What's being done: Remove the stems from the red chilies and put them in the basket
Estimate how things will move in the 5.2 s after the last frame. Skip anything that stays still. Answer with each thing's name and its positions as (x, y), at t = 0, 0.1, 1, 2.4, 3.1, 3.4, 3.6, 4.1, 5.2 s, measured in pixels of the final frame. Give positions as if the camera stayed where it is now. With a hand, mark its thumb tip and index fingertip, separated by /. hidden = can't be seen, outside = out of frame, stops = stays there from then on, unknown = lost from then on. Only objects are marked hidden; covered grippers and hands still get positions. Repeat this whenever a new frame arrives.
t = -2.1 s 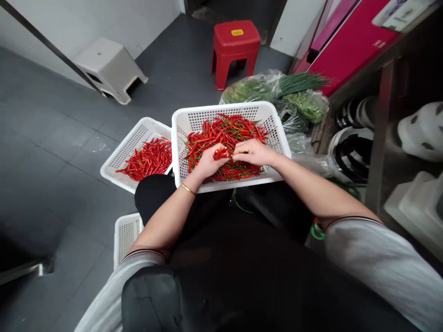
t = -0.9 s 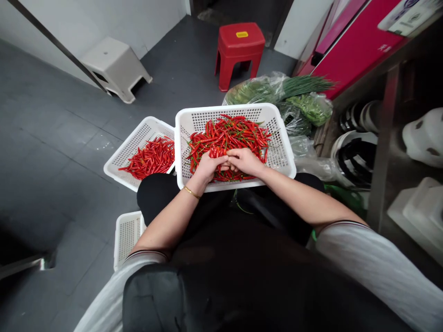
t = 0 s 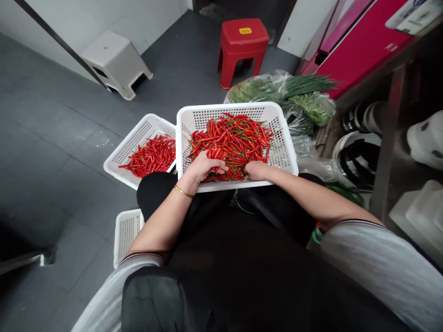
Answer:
bunch of red chilies: (215, 155) (214, 153) (207, 151) (210, 154) (216, 153) (215, 155) (209, 154) stops
left hand: (226, 164)/(223, 159) (225, 163)/(223, 160) (220, 159)/(214, 155) (224, 158)/(220, 156) (232, 161)/(226, 159) (226, 166)/(222, 162) (219, 163)/(212, 160) (221, 159)/(219, 159) (222, 160)/(220, 155)
right hand: (247, 179)/(249, 178) (244, 181)/(248, 181) (225, 162)/(228, 164) (231, 152)/(236, 152) (227, 152)/(233, 161) (223, 162)/(230, 167) (226, 168)/(230, 170) (231, 166)/(233, 168) (246, 174)/(245, 174)

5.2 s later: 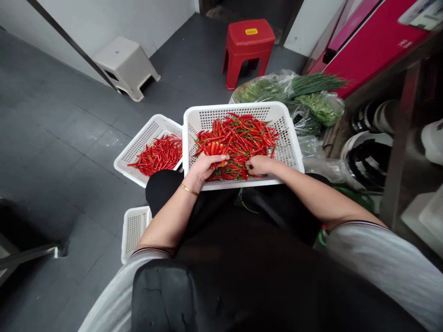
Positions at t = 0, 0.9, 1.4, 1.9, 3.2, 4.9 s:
left hand: (227, 158)/(225, 154) (234, 157)/(229, 155) (234, 161)/(227, 159) (234, 162)/(225, 159) (164, 135)/(157, 131) (230, 169)/(228, 150)
right hand: (250, 173)/(250, 173) (223, 151)/(230, 155) (227, 152)/(229, 154) (227, 152)/(230, 155) (238, 167)/(239, 167) (228, 170)/(230, 172)

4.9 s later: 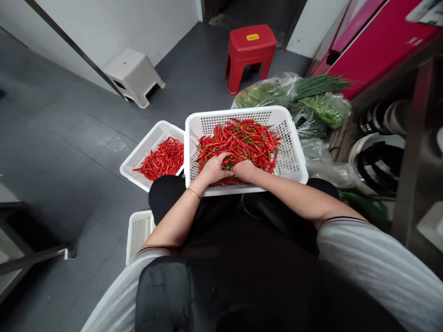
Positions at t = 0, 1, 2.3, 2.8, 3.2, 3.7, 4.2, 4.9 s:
bunch of red chilies: hidden (222, 166) (221, 167) (214, 157) (222, 157) (224, 155) (220, 155) (224, 157)
left hand: (231, 174)/(230, 155) (232, 167)/(224, 175) (229, 171)/(222, 175) (222, 155)/(217, 162) (222, 142)/(225, 156) (235, 159)/(232, 155) (233, 162)/(229, 154) (235, 162)/(228, 158)
right hand: (230, 175)/(232, 177) (225, 178)/(229, 184) (240, 144)/(246, 134) (252, 126)/(254, 127) (229, 146)/(234, 147) (229, 149)/(237, 154) (240, 144)/(240, 150) (239, 153)/(239, 154)

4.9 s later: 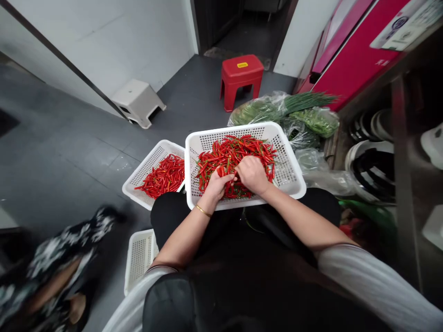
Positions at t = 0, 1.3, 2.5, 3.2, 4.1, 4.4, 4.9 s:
bunch of red chilies: (224, 172) (230, 178) (218, 175) (225, 177) (230, 192) (226, 185) (219, 175)
left hand: (235, 176)/(228, 171) (238, 189)/(237, 160) (227, 181)/(235, 162) (232, 181)/(232, 176) (239, 190)/(239, 191) (238, 183)/(236, 181) (217, 165)/(215, 165)
right hand: (239, 167)/(239, 168) (231, 180)/(243, 188) (235, 176)/(237, 173) (238, 165)/(237, 164) (227, 176)/(231, 180) (225, 181)/(231, 186) (221, 185)/(227, 190)

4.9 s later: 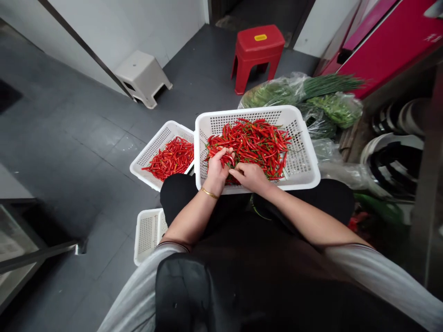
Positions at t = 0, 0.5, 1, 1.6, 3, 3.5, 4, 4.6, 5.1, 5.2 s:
bunch of red chilies: (228, 160) (222, 152) (231, 151) (232, 154) (230, 156) (225, 151) (232, 155) (223, 150) (226, 151) (196, 140)
left hand: (227, 149)/(224, 149) (234, 150)/(229, 151) (244, 159)/(237, 151) (245, 158)/(240, 155) (240, 159)/(239, 156) (237, 149)/(235, 149) (241, 163)/(237, 159) (237, 154)/(232, 150) (237, 154)/(232, 148) (211, 146)/(206, 140)
right hand: (230, 169)/(235, 175) (251, 180)/(254, 176) (237, 156)/(238, 160) (238, 150)/(242, 154) (251, 158)/(252, 163) (237, 163)/(240, 172) (248, 170)/(246, 171) (247, 167)/(252, 168) (241, 169)/(240, 169) (245, 168)/(243, 169)

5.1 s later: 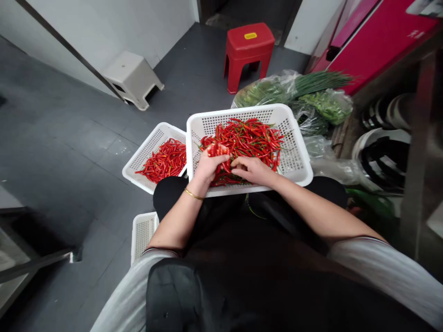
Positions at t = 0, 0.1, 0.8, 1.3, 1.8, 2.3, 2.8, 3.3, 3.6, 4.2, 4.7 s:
bunch of red chilies: (218, 152) (187, 142) hidden hidden hidden hidden hidden hidden hidden hidden hidden
bunch of red chilies: hidden hidden hidden hidden hidden (230, 158) (231, 167) (225, 164) (223, 166) (231, 167) (221, 164)
left hand: (229, 156)/(224, 149) (203, 148)/(197, 141) (232, 153)/(230, 154) (237, 161)/(240, 165) (238, 161)/(242, 159) (234, 154)/(236, 145) (245, 163)/(236, 167) (236, 158)/(229, 166) (233, 158)/(230, 166) (246, 174)/(240, 173) (231, 157)/(223, 161)
right hand: (234, 170)/(234, 169) (238, 169)/(237, 169) (234, 176)/(236, 173) (236, 170)/(242, 173) (236, 157)/(248, 164) (245, 157)/(249, 166) (240, 156)/(240, 157) (235, 167)/(245, 175) (232, 179)/(238, 178) (240, 160)/(246, 172) (249, 139)/(254, 137)

